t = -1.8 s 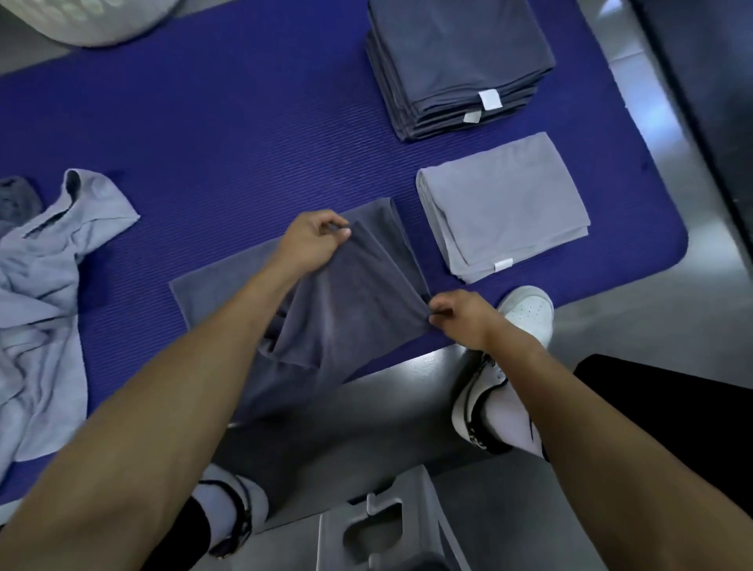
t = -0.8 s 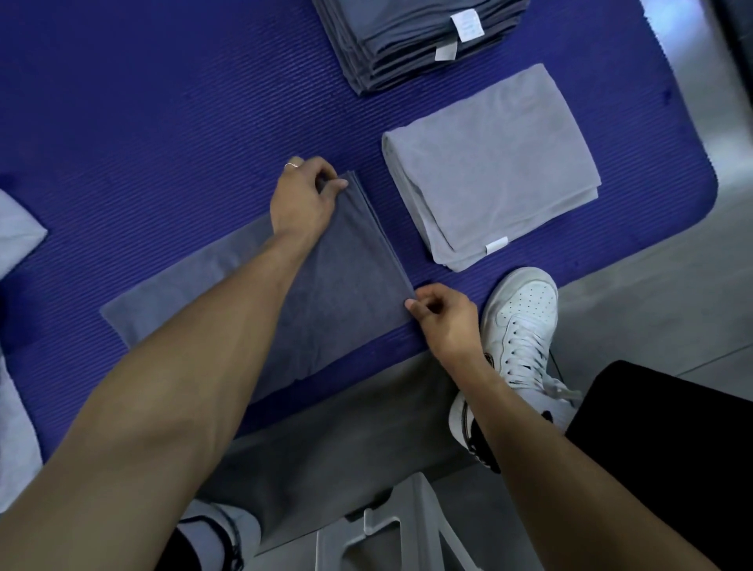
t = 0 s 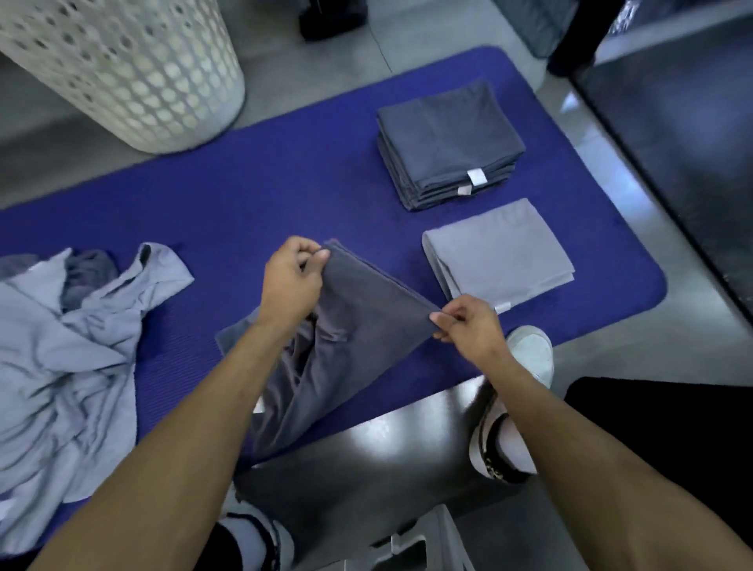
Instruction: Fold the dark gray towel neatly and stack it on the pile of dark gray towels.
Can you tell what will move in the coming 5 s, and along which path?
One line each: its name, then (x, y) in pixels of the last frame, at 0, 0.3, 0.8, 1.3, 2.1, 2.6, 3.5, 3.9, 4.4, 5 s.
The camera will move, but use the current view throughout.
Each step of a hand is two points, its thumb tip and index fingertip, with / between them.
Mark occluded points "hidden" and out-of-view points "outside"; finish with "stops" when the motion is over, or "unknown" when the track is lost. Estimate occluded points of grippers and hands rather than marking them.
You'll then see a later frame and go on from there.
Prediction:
dark gray towel: (335, 336) (316, 311) (234, 290) (267, 305) (311, 292) (291, 254) (348, 364) stops
left hand: (323, 249)/(321, 254) (221, 246)/(214, 243) (86, 238)/(65, 243) (77, 218)/(83, 227) (136, 174)/(133, 190) (216, 286)/(204, 302) (287, 341)/(284, 348) (282, 335)/(275, 330) (333, 355)/(312, 331) (338, 432)/(335, 405)
right hand: (435, 319)/(445, 320) (408, 211)/(411, 220) (312, 182)/(325, 191) (322, 112)/(342, 136) (335, 81)/(360, 101) (385, 226)/(399, 237) (378, 303)/(393, 306) (382, 293)/(389, 290) (358, 347)/(361, 311) (391, 388)/(391, 373)

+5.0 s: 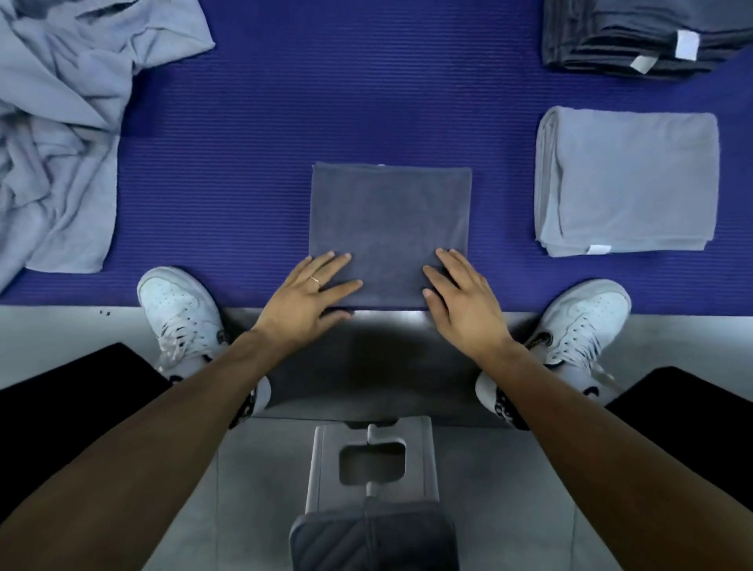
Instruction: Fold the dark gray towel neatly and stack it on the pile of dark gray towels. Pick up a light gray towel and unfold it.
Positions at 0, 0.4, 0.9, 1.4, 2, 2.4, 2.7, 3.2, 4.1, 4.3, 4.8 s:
dark gray towel: (389, 235) (390, 231) (389, 232) (431, 242) (462, 234) (711, 88) outside outside outside stops
left hand: (352, 312)/(356, 281) (348, 282)/(345, 281) (349, 289)/(348, 276) (381, 262)/(364, 235) (463, 151)/(441, 143) outside outside outside outside outside (52, 115)/(61, 101)
right hand: (429, 289)/(431, 271) (432, 312)/(431, 271) (439, 294)/(441, 279) (510, 206)/(513, 212) (564, 269)/(581, 241) outside outside outside outside outside (144, 36)/(140, 40)

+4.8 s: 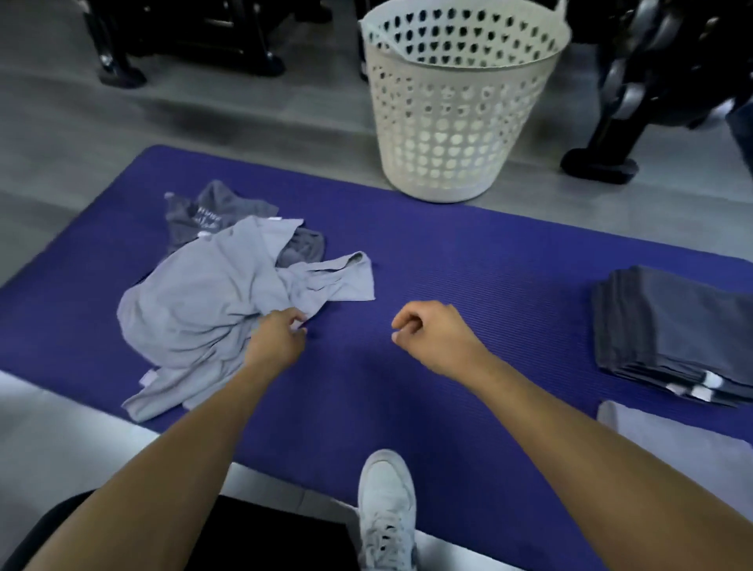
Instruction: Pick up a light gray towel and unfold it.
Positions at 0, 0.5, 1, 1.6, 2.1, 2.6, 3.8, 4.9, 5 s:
light gray towel: (224, 300) (231, 299) (259, 292) (522, 402) (528, 401) (501, 363) (484, 364) (467, 360) (468, 361)
left hand: (297, 331)/(302, 323) (271, 313)/(277, 297) (339, 287)/(342, 299) (545, 290)/(556, 310) (674, 332)/(683, 344) (676, 275)/(714, 279) (529, 321)/(540, 277) (574, 231)/(583, 251) (571, 231)/(578, 250)
right hand: (398, 332)/(395, 333) (369, 317)/(368, 316) (453, 352)/(454, 349) (718, 341)/(727, 357) (752, 379)/outside (650, 390)/(644, 327) (661, 323)/(653, 322) (572, 389)/(572, 360) (561, 372)/(579, 375)

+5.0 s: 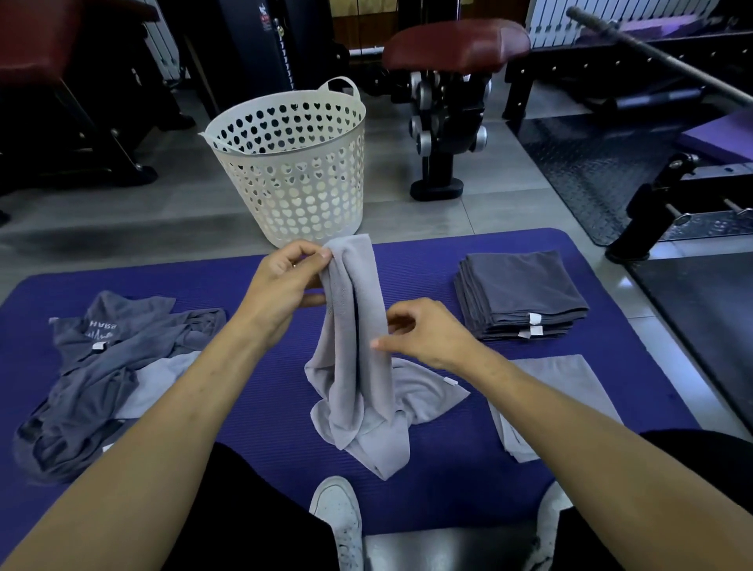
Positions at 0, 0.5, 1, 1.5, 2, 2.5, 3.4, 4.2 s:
light gray towel: (365, 371) (396, 359) (383, 349) (376, 353) (377, 368) (385, 358) (381, 118) outside
left hand: (329, 252)/(332, 263) (392, 290)/(396, 266) (359, 265)/(367, 258) (338, 265)/(350, 253) (336, 295)/(338, 293) (336, 281)/(328, 288) outside unknown
right hand: (373, 344)/(386, 342) (403, 265)/(399, 266) (418, 319)/(410, 305) (422, 358)/(412, 326) (431, 290)/(430, 296) (459, 277)/(451, 283) unknown

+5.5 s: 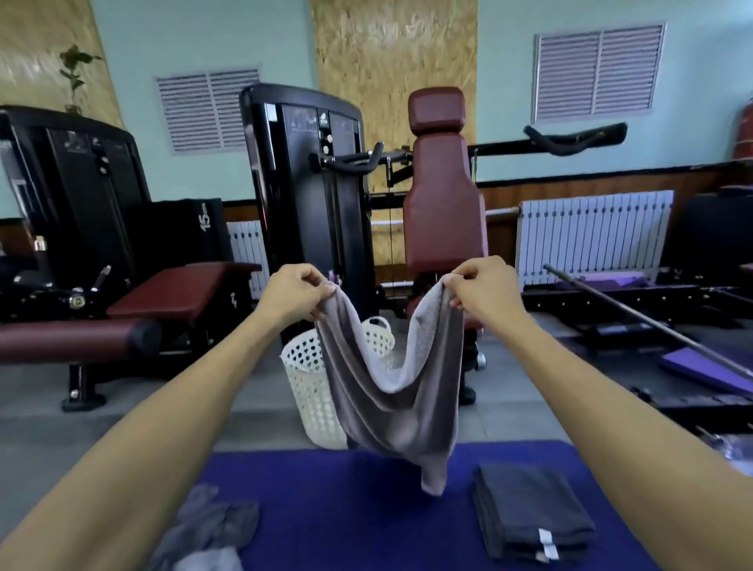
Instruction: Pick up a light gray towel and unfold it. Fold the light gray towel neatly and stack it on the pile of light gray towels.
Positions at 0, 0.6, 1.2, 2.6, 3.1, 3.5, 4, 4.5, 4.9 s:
light gray towel: (394, 400) (394, 568) (387, 568) outside (409, 568) (405, 561) outside stops
left hand: (330, 288)/(324, 294) (342, 436)/(333, 441) (346, 482)/(341, 485) (403, 500)/(413, 500) (402, 500)/(414, 501) (410, 501)/(414, 498) (420, 497)/(416, 497) (417, 498)/(417, 491) (423, 497)/(424, 498)
right hand: (451, 277)/(447, 289) (446, 432)/(446, 443) (417, 477)/(421, 485) (437, 500)/(434, 485) (449, 479)/(447, 479) (418, 492)/(423, 504) (457, 495)/(458, 500) (445, 494)/(445, 498) (434, 506)/(433, 507)

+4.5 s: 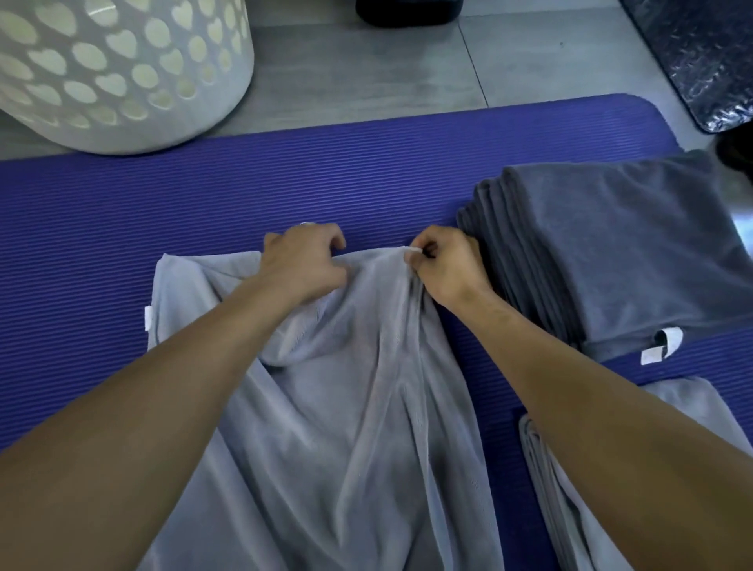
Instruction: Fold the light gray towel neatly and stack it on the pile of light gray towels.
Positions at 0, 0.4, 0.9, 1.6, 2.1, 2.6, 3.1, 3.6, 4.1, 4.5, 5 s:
light gray towel: (335, 412) (336, 423) (342, 421) (341, 414) (283, 428) (265, 436) (271, 440) (278, 487) hidden hidden hidden
left hand: (344, 263)/(344, 246) (357, 257)/(360, 258) (357, 258)/(359, 255) (356, 255)/(353, 252) (190, 258)/(196, 253) (174, 260)/(170, 260) (170, 254)/(151, 253) (127, 288)/(114, 313) unknown
right hand: (408, 249)/(409, 256) (387, 288)/(385, 291) (397, 254)/(392, 251) (403, 247)/(413, 254) (302, 258)/(302, 267) (285, 281)/(280, 291) (285, 282)/(279, 291) (320, 288)/(322, 305) unknown

